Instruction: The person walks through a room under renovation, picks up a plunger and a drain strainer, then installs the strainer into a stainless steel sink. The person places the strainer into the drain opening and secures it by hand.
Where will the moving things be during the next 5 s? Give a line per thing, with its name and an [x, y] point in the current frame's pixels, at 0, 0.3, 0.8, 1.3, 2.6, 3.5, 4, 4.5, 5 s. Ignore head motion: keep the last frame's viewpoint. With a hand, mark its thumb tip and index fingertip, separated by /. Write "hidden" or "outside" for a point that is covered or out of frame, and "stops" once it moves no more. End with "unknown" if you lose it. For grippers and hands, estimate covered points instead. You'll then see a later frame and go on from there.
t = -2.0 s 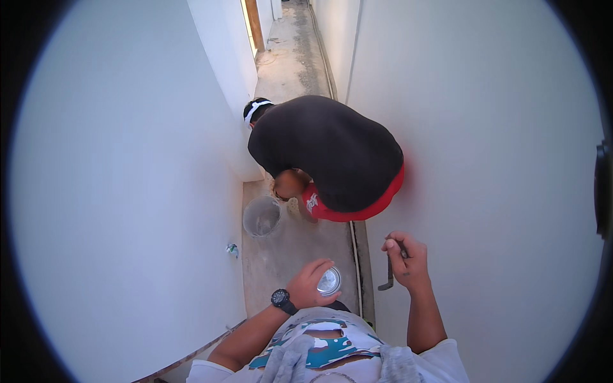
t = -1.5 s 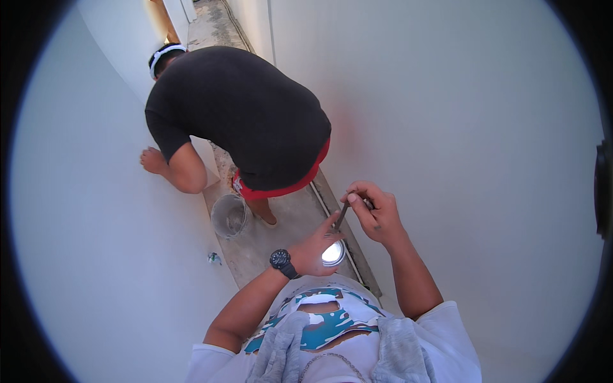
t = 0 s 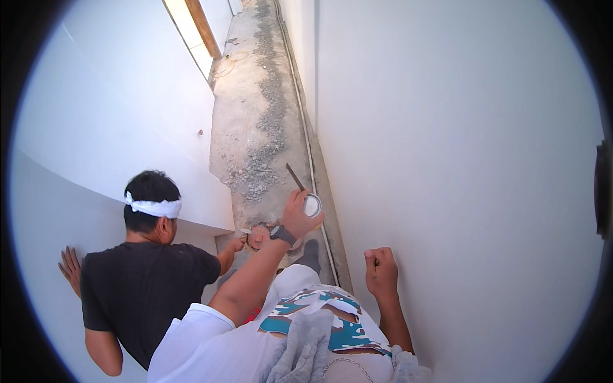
small yellow can with metal lid: [311, 206] [291, 146] [253, 72] [226, 42] [231, 2] outside outside outside outside
thin hacksaw blade: [298, 180] [275, 122] [236, 63] [214, 38] [228, 1] outside outside outside outside
small paintbrush with dark handle: hidden [334, 153] [273, 55] [237, 28] outside outside outside outside outside
left hand: [322, 212]/[307, 190] [301, 153]/[286, 133] [262, 75]/[245, 62] [234, 42]/[220, 37] [234, 2]/[229, 1] outside outside outside outside
right hand: [369, 251]/[369, 258] [350, 152]/[346, 157] [283, 57]/[281, 57] [242, 28]/[242, 28] outside outside outside outside outside

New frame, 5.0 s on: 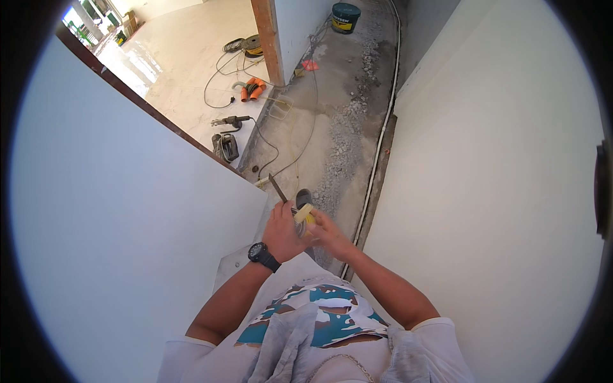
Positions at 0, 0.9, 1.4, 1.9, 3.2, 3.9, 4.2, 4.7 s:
small yellow can with metal lid: [305, 222] [247, 132] [286, 161] hidden [289, 160] [303, 167] [301, 162] [296, 158]
thin hacksaw blade: [281, 192] [223, 141] [270, 177] [295, 195] [278, 177] [293, 183] [291, 178] [285, 173]
small paintbrush with dark handle: [300, 218] [241, 135] [283, 165] hidden [288, 164] [302, 172] hidden hidden
black drain cup with gray hose: [243, 88] [243, 88] [243, 88] [247, 86] [246, 111] [253, 119] [255, 116] [257, 115]
left hand: [308, 236]/[288, 202] [254, 132]/[229, 136] [294, 158]/[273, 171] [309, 173]/[303, 187] [290, 153]/[283, 175] [304, 162]/[298, 181] [301, 159]/[295, 177] [298, 157]/[287, 170]
right hand: [306, 224]/[309, 212] [336, 85]/[338, 82] [259, 89]/[261, 85] [248, 93]/[252, 92] [249, 119]/[250, 112] [257, 127]/[253, 115] [259, 124]/[260, 112] [259, 122]/[265, 112]

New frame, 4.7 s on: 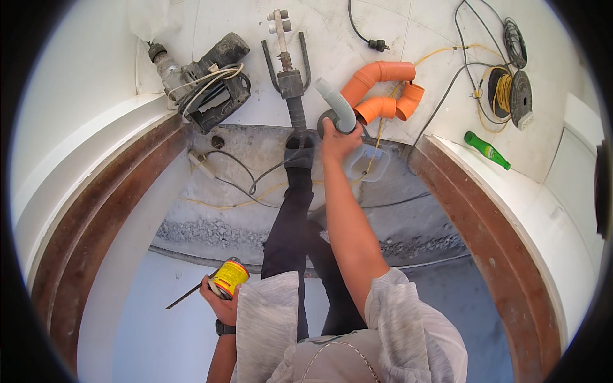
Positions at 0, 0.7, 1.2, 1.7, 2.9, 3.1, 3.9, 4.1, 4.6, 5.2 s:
small yellow can with metal lid: [229, 278] [228, 274] [232, 271] [234, 265] [244, 272] [237, 277] hidden hidden hidden hidden
thin hacksaw blade: [193, 290] [191, 286] [193, 284] [193, 278] [202, 285] [196, 284] hidden hidden hidden hidden
small paintbrush with dark handle: hidden hidden [217, 282] [218, 275] [230, 279] [227, 282] hidden hidden hidden hidden
bunch of orange PVC pipe elbows: [385, 90] [385, 90] [385, 90] [385, 90] [389, 87] [409, 92] hidden hidden hidden hidden
black drain cup with gray hose: [341, 115] [335, 128] [363, 114] [350, 113] [406, 103] [474, 94] hidden hidden hidden hidden
round steel drain strainer: hidden hidden [327, 125] hidden [386, 145] [444, 137] hidden hidden hidden hidden
left hand: [229, 285]/[203, 276] [226, 280]/[205, 271] [227, 277]/[209, 267] [240, 272]/[208, 261] [254, 279]/[218, 268] [250, 284]/[210, 271] unknown
right hand: [327, 119]/[356, 121] [320, 126]/[352, 124] [336, 111]/[349, 109] [325, 112]/[349, 114] [392, 119]/[382, 116] [456, 108]/[438, 107] unknown

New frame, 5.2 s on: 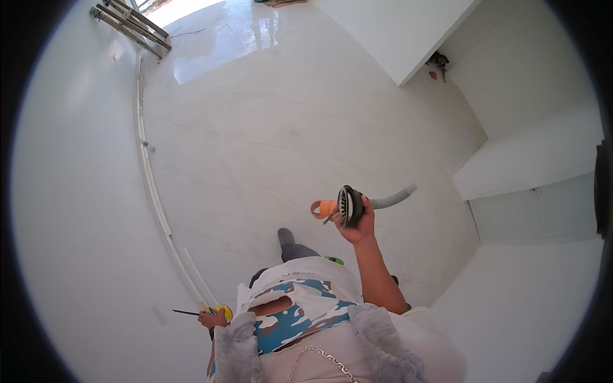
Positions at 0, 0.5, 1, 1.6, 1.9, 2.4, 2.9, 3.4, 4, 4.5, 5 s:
small yellow can with metal lid: [222, 314] [184, 228] [157, 91] [163, 42] [167, 28] [189, 9] outside outside outside outside outside
thin hacksaw blade: [190, 313] [160, 230] [135, 94] [147, 43] [152, 28] [178, 10] outside outside outside outside outside
small paintbrush with dark handle: hidden hidden [148, 91] [157, 43] [161, 28] [179, 8] outside outside outside outside outside
bunch of orange PVC pipe elbows: [325, 209] [255, 91] [245, 29] outside outside outside outside outside outside outside outside
black drain cup with gray hose: [372, 205] [284, 58] [262, 2] outside outside outside outside outside outside outside outside
round steel drain strainer: [344, 207] [265, 67] [250, 8] outside outside outside outside outside outside outside outside
left hand: [221, 310]/[199, 312] [183, 223]/[167, 229] [158, 88]/[143, 94] unknown
right hand: [363, 196]/[350, 196] [280, 55]/[262, 63] [259, 2]/[251, 6] outside outside outside outside outside outside outside outside

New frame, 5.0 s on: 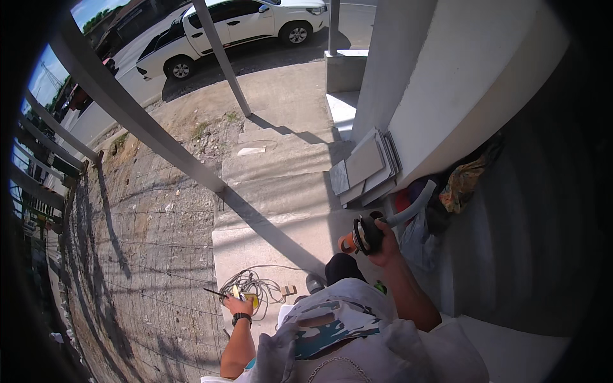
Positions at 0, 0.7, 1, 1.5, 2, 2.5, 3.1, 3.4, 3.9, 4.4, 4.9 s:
small yellow can with metal lid: [249, 302] [238, 212] [236, 181] [258, 139] hidden hidden hidden hidden hidden [459, 93] [476, 101]
thin hacksaw blade: [218, 294] [229, 212] [219, 165] [241, 125] [270, 101] [309, 77] [361, 77] [384, 78] [415, 82] [449, 87] [475, 93]
small paintbrush with dark handle: [237, 294] [230, 206] [230, 177] [250, 134] hidden hidden hidden hidden [415, 90] [459, 90] [475, 98]
bunch of orange PVC pipe elbows: [349, 243] [321, 117] [323, 90] [327, 79] [349, 81] [379, 92] [415, 94] [434, 106] [463, 116] [486, 125] [503, 125]
black drain cup with gray hose: [389, 223] [350, 97] [346, 78] [345, 69] [366, 78] [392, 93] [425, 96] [444, 109] [473, 121] [495, 129] [511, 129]
round steel drain strainer: [361, 237] [331, 104] [329, 82] [330, 71] [356, 75] [385, 89] [419, 93] [439, 106] [468, 117] [491, 125] [507, 126]
left hand: [251, 299]/[226, 295] [250, 220]/[234, 219] [238, 179]/[226, 174] [260, 135]/[246, 135] [279, 112]/[270, 108] [319, 88]/[313, 83] [355, 74]/[351, 69] [374, 68]/[371, 64] [415, 88]/[412, 83] [460, 93]/[457, 87] [477, 101]/[473, 95]
right hand: [377, 221]/[362, 221] [340, 94]/[336, 96] [340, 75]/[335, 76] [339, 68]/[334, 68] [364, 74]/[361, 73] [392, 90]/[389, 90] [424, 94]/[422, 95] [444, 108]/[442, 108] [473, 119]/[470, 119] [495, 127]/[493, 128] [511, 128]/[509, 127]

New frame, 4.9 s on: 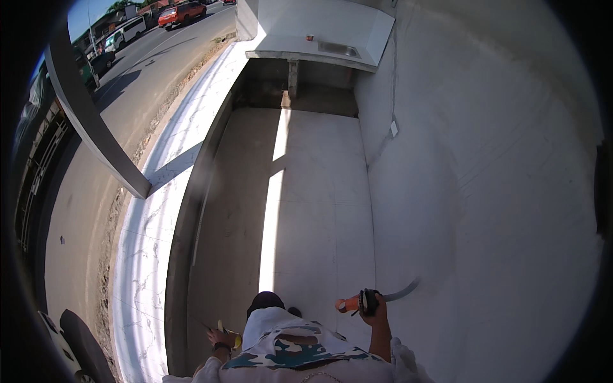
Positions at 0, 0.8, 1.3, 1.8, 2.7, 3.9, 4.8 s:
small yellow can with metal lid: [234, 340] [255, 142] [288, 83] [297, 40] [289, 47] stops
thin hacksaw blade: [206, 327] [242, 133] [273, 75] [289, 35] [286, 43] stops
small paintbrush with dark handle: [221, 327] [253, 135] [284, 78] [296, 37] [288, 44] [289, 39] [289, 39]
bunch of orange PVC pipe elbows: [349, 304] [347, 149] [340, 79] [325, 41] [304, 45] stops
black drain cup with gray hose: [385, 299] [371, 134] [356, 69] [335, 32] [327, 46] [318, 44] [360, 56]
round steel drain strainer: [365, 303] [357, 139] [347, 74] [329, 37] [321, 48] [300, 48] [316, 53]
left hand: [234, 335]/[210, 328] [256, 144]/[243, 134] [289, 85]/[278, 79] [296, 42]/[291, 36] [290, 49]/[283, 45] [296, 48]/[296, 49] [311, 50]/[312, 52]
right hand: [380, 293]/[369, 292] [364, 132]/[360, 135] [352, 68]/[346, 72] [332, 31]/[328, 35] [324, 44]/[320, 49] [315, 43]/[309, 46] [354, 54]/[358, 59]

